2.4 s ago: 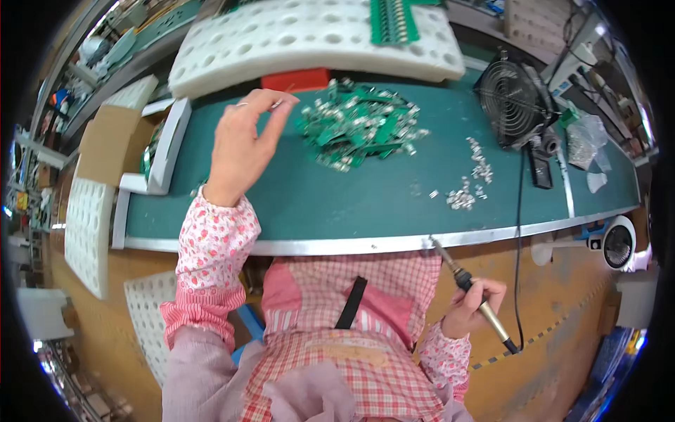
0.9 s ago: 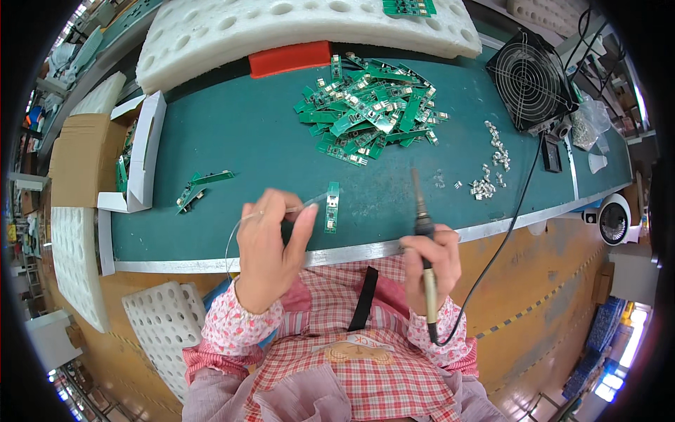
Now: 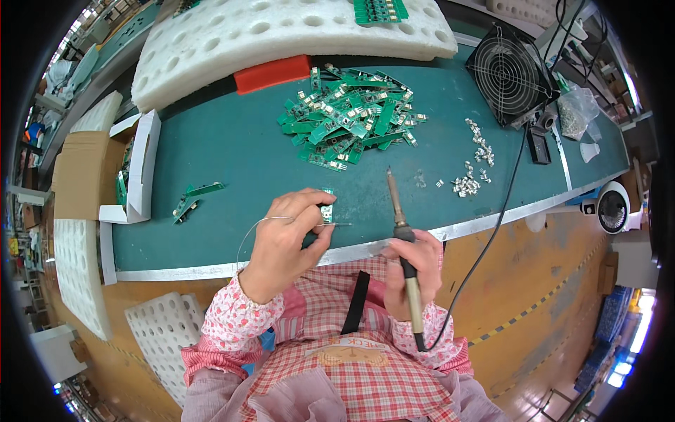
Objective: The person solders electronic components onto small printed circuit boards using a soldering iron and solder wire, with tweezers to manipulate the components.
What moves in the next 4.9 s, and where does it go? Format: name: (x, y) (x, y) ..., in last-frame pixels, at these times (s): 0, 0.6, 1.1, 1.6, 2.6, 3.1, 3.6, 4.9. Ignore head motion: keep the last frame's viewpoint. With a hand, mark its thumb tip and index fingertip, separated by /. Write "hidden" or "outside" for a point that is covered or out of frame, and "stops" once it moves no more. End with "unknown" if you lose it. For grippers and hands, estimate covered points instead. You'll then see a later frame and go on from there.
soldering iron: (407, 253) (391, 282) (385, 281) (379, 286) (384, 289) (399, 293) (405, 278) (361, 278)
thin solder wire: (276, 218) (263, 245) (263, 242) (265, 242) (268, 219) (263, 205) (255, 209) (262, 217)
left hand: (327, 227)/(313, 229) (311, 242)/(299, 252) (313, 240)/(302, 247) (313, 240)/(305, 246) (316, 228)/(320, 220) (308, 225)/(319, 214) (310, 223)/(300, 206) (310, 221)/(302, 226)
right hand: (385, 258)/(394, 238) (378, 279)/(383, 272) (371, 280)/(374, 273) (366, 283)/(367, 276) (372, 289)/(376, 282) (391, 295)/(394, 286) (385, 277)/(400, 268) (345, 274)/(355, 266)

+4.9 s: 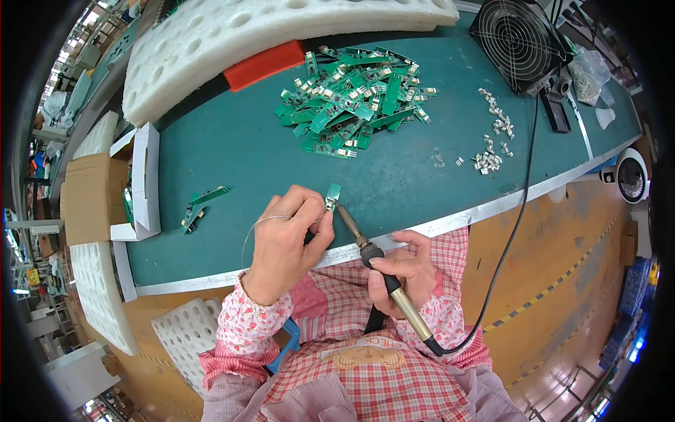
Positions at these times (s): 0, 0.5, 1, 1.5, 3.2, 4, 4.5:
soldering iron: (383, 272) (373, 280) (410, 272) (461, 261) (455, 175) (466, 200) (468, 208)
thin solder wire: (271, 217) (266, 206) (267, 204) (265, 201) (344, 159) (371, 178) (375, 186)
small green circuit board: (330, 203) (329, 206) (329, 208) (327, 203) (368, 190) (394, 217) (394, 226)
left hand: (323, 216)/(314, 223) (319, 217)/(325, 199) (319, 213)/(324, 199) (312, 226)/(330, 217) (366, 199)/(363, 183) (406, 222)/(405, 202) (403, 233)/(404, 209)
right hand: (365, 268)/(374, 260) (356, 272)/(363, 265) (390, 271)/(402, 263) (442, 251)/(454, 242) (444, 178)/(445, 165) (426, 208)/(450, 184) (428, 218)/(452, 192)

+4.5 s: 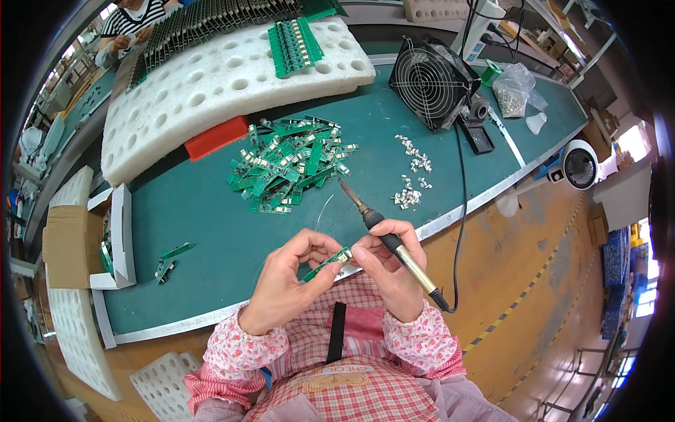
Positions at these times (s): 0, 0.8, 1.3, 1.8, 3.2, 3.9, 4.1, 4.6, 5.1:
soldering iron: (389, 239) (405, 263) (384, 275) (384, 273) (395, 265) (364, 270) (363, 267) (377, 275) (402, 313)
thin solder wire: (308, 233) (275, 270) (302, 262) (310, 264) (295, 247) (272, 258) (260, 263) (271, 276) (273, 271)
small green circuit board: (328, 264) (348, 271) (322, 284) (321, 288) hidden (330, 259) (324, 249) stops
left hand: (336, 269)/(335, 249) (361, 273)/(355, 260) (336, 289)/(332, 274) (338, 293)/(335, 278) (335, 262)/(342, 256) (320, 277)/(327, 269) (303, 273)/(300, 284) (326, 285)/(317, 288) (324, 282)/(314, 290)
right hand: (355, 254)/(373, 228) (371, 270)/(390, 258) (348, 287)/(362, 281) (350, 288)/(361, 276) (369, 266)/(380, 257) (340, 268)/(347, 260) (342, 269)/(348, 257) (353, 282)/(364, 264) (393, 310)/(398, 300)

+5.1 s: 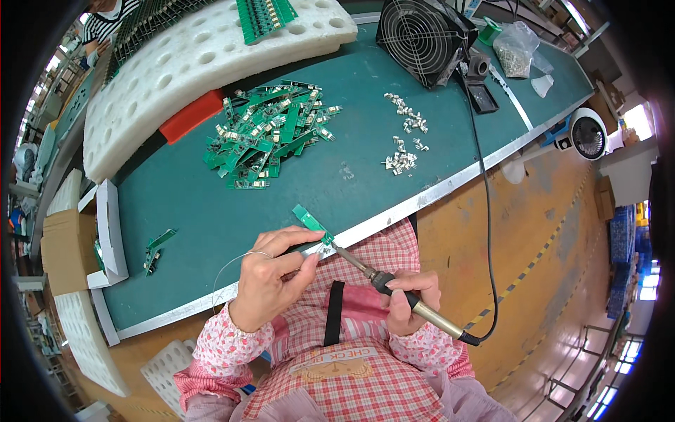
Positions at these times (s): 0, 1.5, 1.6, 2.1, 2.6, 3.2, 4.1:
soldering iron: (399, 293) (424, 272) (425, 258) (415, 240) (412, 229) (413, 229) (409, 288)
thin solder wire: (256, 252) (257, 251) (257, 251) (258, 252) (258, 253) (257, 250) (271, 263)
left hand: (312, 261)/(302, 269) (313, 258)/(304, 269) (314, 258)/(305, 269) (318, 259)/(310, 268) (319, 261)/(309, 268) (314, 258)/(307, 267) (327, 261)/(319, 266)
right hand: (389, 290)/(394, 278) (413, 265)/(415, 261) (421, 249)/(419, 244) (407, 229)/(410, 227) (402, 220)/(405, 221) (387, 239)/(394, 218) (392, 283)/(395, 279)

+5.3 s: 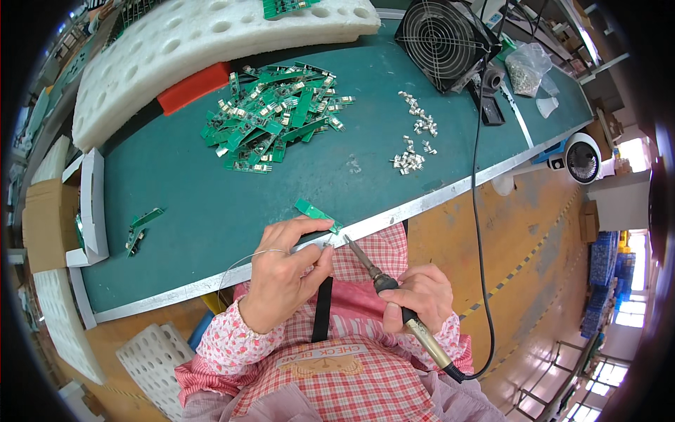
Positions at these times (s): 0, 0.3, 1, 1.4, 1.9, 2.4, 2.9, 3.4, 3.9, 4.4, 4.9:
soldering iron: (399, 303) (412, 295) (437, 277) (418, 262) (358, 259) (404, 239) (393, 259) (369, 271) (363, 269) (363, 269) (358, 274)
thin solder wire: (266, 251) (266, 249) (143, 228) (185, 234) (251, 281) (203, 222) (202, 225) (211, 260) (219, 260) (223, 258) (224, 244)
small green circuit board: (317, 216) (316, 213) (273, 169) stops
small green circuit board: (147, 217) (147, 217) (194, 209) (225, 205) (236, 215) (246, 216) (263, 218) (276, 221) stops
left hand: (324, 253)/(319, 257) (325, 250)/(320, 252) (176, 204)/(172, 201) (228, 220)/(222, 208) (293, 286)/(281, 289) (245, 226)/(232, 218) (257, 224)/(239, 215) (263, 257)/(252, 271) (273, 256)/(260, 272) (276, 255)/(261, 272) (273, 240)/(272, 234)
right hand: (381, 298)/(384, 289) (395, 289)/(400, 283) (431, 268)/(428, 260) (398, 259)/(403, 247) (339, 268)/(333, 264) (383, 235)/(386, 222) (368, 258)/(375, 246) (354, 269)/(358, 259) (345, 268)/(347, 261) (346, 269)/(349, 262) (340, 272)/(344, 266)

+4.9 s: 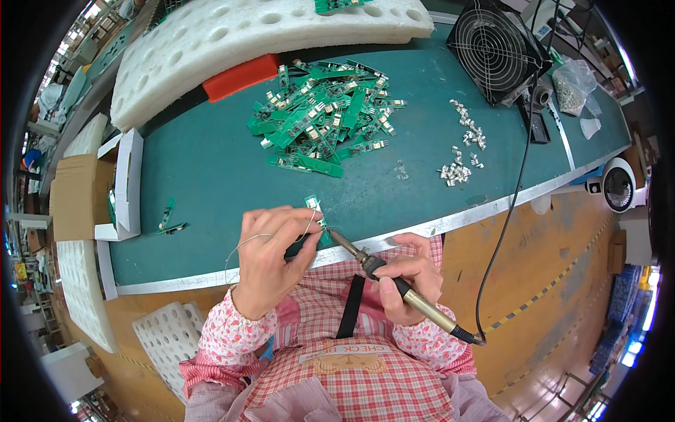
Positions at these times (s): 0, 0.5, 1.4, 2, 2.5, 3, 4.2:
soldering iron: (392, 281) (393, 285) (417, 296) (391, 281) (374, 283) (364, 288) (397, 289)
thin solder wire: (262, 235) (261, 235) (264, 204) (249, 226) (254, 222) (256, 215) (260, 198)
left hand: (312, 236)/(312, 230) (311, 237)/(312, 231) (305, 228)/(319, 216) (294, 222)/(285, 225) (306, 233)/(298, 238) (308, 239)/(307, 220) (312, 246)/(314, 208)
right hand: (375, 276)/(380, 271) (377, 279)/(382, 275) (413, 293)/(415, 284) (374, 274)/(386, 264) (353, 278)/(365, 269) (348, 282)/(358, 274) (384, 285)/(394, 274)

